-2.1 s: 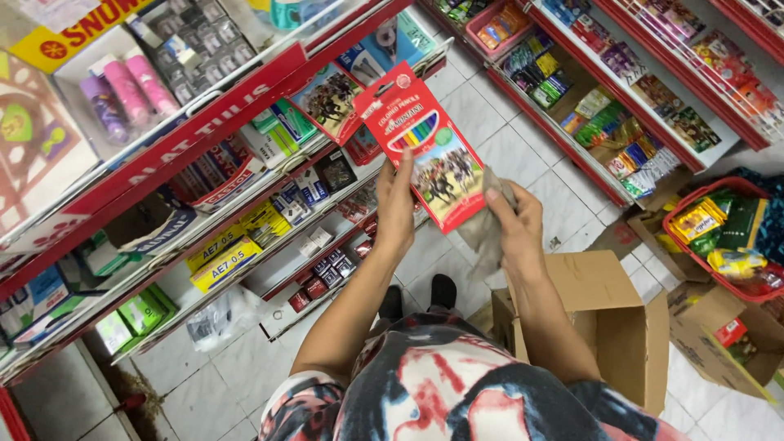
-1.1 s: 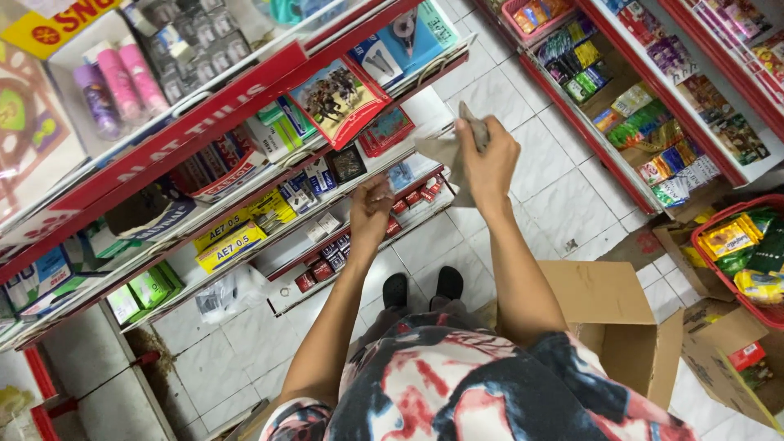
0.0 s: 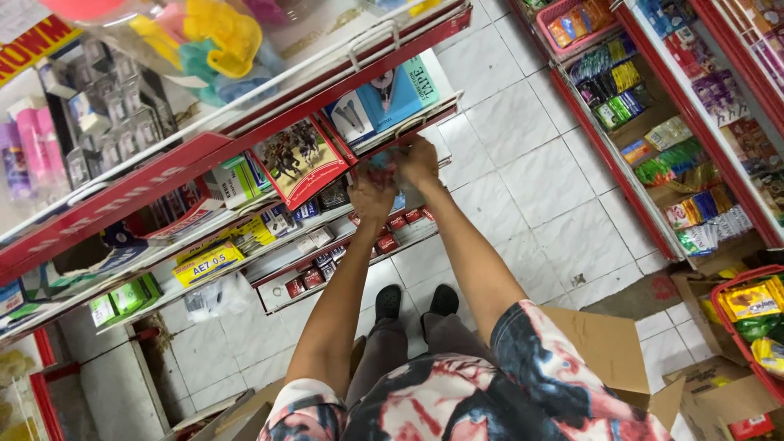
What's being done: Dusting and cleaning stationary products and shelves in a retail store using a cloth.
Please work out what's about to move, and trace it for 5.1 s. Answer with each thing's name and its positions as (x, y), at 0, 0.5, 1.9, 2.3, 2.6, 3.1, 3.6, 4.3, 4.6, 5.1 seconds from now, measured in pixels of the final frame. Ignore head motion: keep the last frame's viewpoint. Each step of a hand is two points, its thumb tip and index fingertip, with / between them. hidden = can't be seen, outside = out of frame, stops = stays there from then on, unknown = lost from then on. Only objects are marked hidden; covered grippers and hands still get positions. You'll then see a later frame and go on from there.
grey dusting cloth: (412, 191) (495, 278) (499, 340) (449, 345) (525, 333) (423, 367) (388, 379) (415, 391) outside outside
red Voxy colour pencil box: (381, 165) (442, 233) (455, 337) (406, 327) (363, 410) (344, 375) (344, 350) (248, 426) outside outside
left hand: (392, 179)/(371, 168) (437, 227)/(432, 221) (355, 316)/(483, 265) (324, 313)/(423, 270) (273, 362)/(413, 322) (270, 391)/(373, 312) (277, 352)/(353, 322) (124, 437)/(264, 341) outside outside
right hand: (395, 155)/(399, 147) (475, 249)/(474, 233) (506, 376)/(513, 348) (428, 379)/(418, 347) (519, 362)/(540, 324) (420, 390)/(404, 377) (362, 414)/(352, 402) (424, 393)/(419, 392) outside outside

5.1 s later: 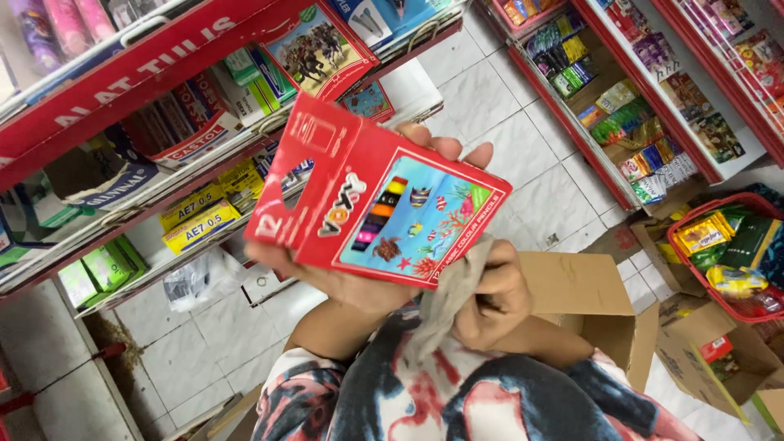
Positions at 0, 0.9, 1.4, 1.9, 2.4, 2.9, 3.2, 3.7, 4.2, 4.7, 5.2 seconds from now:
grey dusting cloth: (448, 298) (472, 255) (439, 201) (423, 188) (409, 197) (420, 259) (431, 202) (423, 79) (420, 85) (428, 132) (427, 133)
red Voxy colour pencil box: (382, 202) (446, 187) (419, 167) (428, 194) (417, 203) (349, 175) (378, 132) (382, 21) stops
red Voxy colour pencil box: (368, 102) (368, 102) (368, 102) (368, 102) (368, 102) (368, 102) (368, 102) (368, 102) (368, 102) (368, 102) (389, 85)
left hand: (245, 262)/(408, 128) (322, 184)/(365, 115) (372, 210)/(423, 182) (377, 215)/(425, 212) (362, 214)/(405, 199) (287, 188)/(329, 157) (324, 150)/(354, 125) (391, 135)/(395, 119) (403, 120)/(395, 104) (387, 108)/(376, 118) (415, 96)/(379, 103)
right hand: (462, 274)/(478, 285) (470, 249)/(494, 240) (422, 235)/(421, 223) (425, 216)/(419, 200) (416, 224)/(408, 211) (400, 215)/(394, 208) (422, 144)/(421, 159) (422, 11)/(418, 28) (421, 19)/(418, 38) (422, 86)/(418, 95) (438, 89)/(431, 96)

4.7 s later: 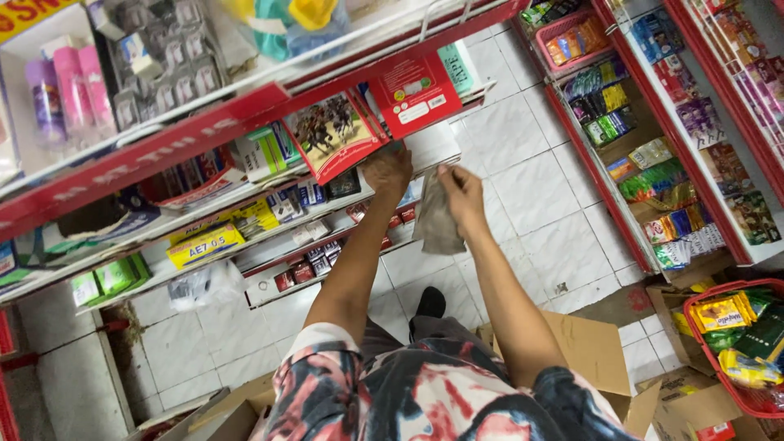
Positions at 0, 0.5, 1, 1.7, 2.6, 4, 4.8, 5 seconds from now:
grey dusting cloth: (437, 214) (438, 206) (461, 215) (401, 253) (395, 242) (387, 311) (353, 343) (372, 314)
red Voxy colour pencil box: (387, 152) (408, 151) (403, 196) (390, 246) (392, 287) (373, 307) (390, 325) (381, 346)
left hand: (407, 157)/(394, 164) (433, 162)/(397, 158) (410, 211)/(398, 204) (365, 231)/(406, 229) (373, 276)/(390, 265) (359, 316)/(392, 275) (397, 361)/(411, 335) (399, 362)/(410, 326)
right hand: (438, 168)/(433, 175) (457, 165)/(449, 169) (478, 171)/(477, 172) (404, 282)/(388, 257) (398, 278)/(387, 251) (378, 346)/(366, 305) (365, 389)/(340, 366) (383, 361)/(359, 339)

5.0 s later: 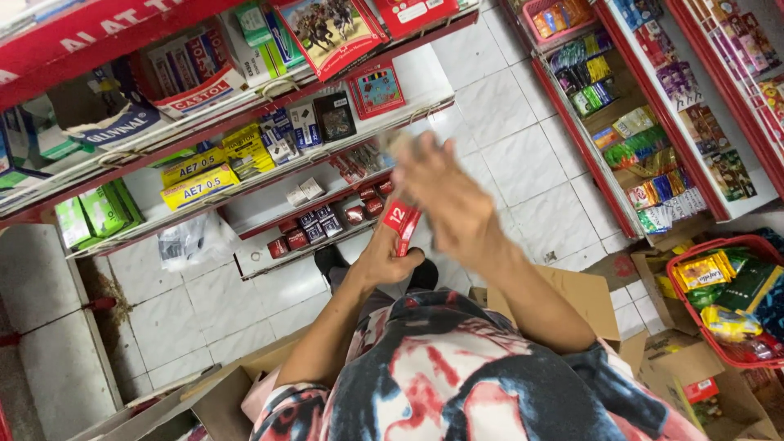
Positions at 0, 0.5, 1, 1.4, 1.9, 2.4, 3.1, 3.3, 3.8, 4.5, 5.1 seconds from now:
grey dusting cloth: (402, 147) (384, 181) (408, 143) (407, 153) (403, 155) (402, 154) (432, 226) (422, 229) (413, 156) (422, 168) (442, 149)
red Voxy colour pencil box: (402, 220) (407, 206) (393, 223) (382, 225) (388, 219) (371, 209) (347, 180) (346, 181) (364, 167) (351, 155) (395, 166)
left hand: (417, 249)/(429, 205) (417, 260)/(421, 216) (414, 274)/(409, 266) (410, 270)/(409, 263) (411, 263)/(420, 241) (399, 242)/(410, 221) (321, 193)/(333, 176) (328, 180)/(330, 170) (361, 166)/(356, 158) (357, 171)/(354, 163) (355, 170)/(381, 143)
right hand: (413, 197)/(389, 176) (407, 226)/(376, 212) (407, 201)/(399, 192) (393, 215)/(389, 203) (404, 223)/(392, 212) (395, 222)/(385, 189) (452, 222)/(416, 189) (430, 189)/(394, 179) (436, 203)/(401, 173) (411, 235)/(380, 211) (435, 194)/(434, 176)

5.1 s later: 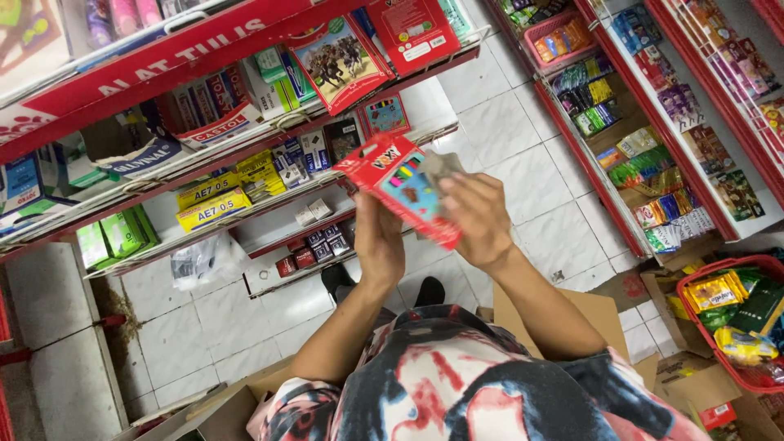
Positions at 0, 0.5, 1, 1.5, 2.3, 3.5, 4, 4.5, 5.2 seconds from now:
grey dusting cloth: (446, 174) (430, 254) (402, 241) (449, 196) (458, 135) (451, 108) (429, 163) (449, 144) (427, 141)
red Voxy colour pencil box: (402, 190) (374, 196) (364, 200) (361, 186) (443, 79) (406, 17) stops
red Voxy colour pencil box: (385, 115) (385, 115) (385, 115) (385, 115) (385, 115) (385, 115) (385, 115) (404, 123) (423, 101)
left hand: (364, 193)/(388, 167) (346, 192)/(345, 190) (365, 196)/(357, 200) (318, 186)/(320, 180) (411, 141)/(407, 127) (411, 145)/(397, 133) (406, 123)/(395, 134) (391, 124)/(400, 123) (411, 145)/(431, 156)
right hand: (439, 216)/(439, 199) (440, 216)/(439, 212) (403, 206)/(403, 156) (458, 216)/(463, 167) (463, 111)/(468, 96) (466, 77)/(450, 60) (434, 144)/(425, 128) (459, 123)/(456, 110) (424, 148)/(431, 104)

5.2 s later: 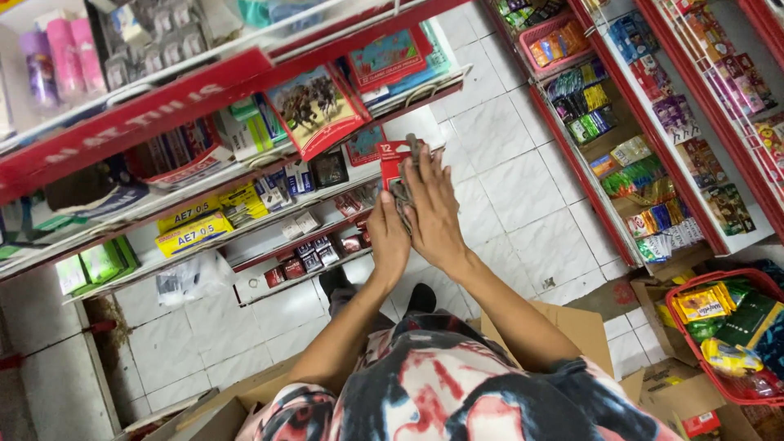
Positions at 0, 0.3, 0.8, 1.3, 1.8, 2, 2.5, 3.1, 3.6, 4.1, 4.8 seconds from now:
grey dusting cloth: (407, 190) (401, 217) (402, 260) (409, 262) (446, 242) (424, 284) (397, 297) (365, 335) (364, 346) (375, 313) (386, 263)
red Voxy colour pencil box: (394, 172) (383, 206) (343, 259) (346, 261) (359, 278) (350, 275) (348, 273) (304, 344) (299, 359) (329, 299) (331, 248)
left hand: (389, 195)/(412, 202) (383, 230)/(407, 234) (338, 255)/(370, 256) (362, 254)/(367, 233) (366, 250)/(356, 239) (347, 244)/(348, 232) (347, 244)/(339, 226) (334, 273)/(376, 224) (356, 288)/(353, 212) (331, 295)/(368, 240) (333, 270)/(361, 237)
right hand: (404, 195)/(409, 154) (388, 210)/(403, 163) (389, 253)/(402, 223) (399, 240)/(399, 224) (441, 258)/(462, 231) (424, 268)/(445, 239) (403, 284)/(426, 248) (362, 357)/(363, 300) (368, 350)/(375, 283) (379, 297)/(382, 254) (335, 316)/(331, 261)

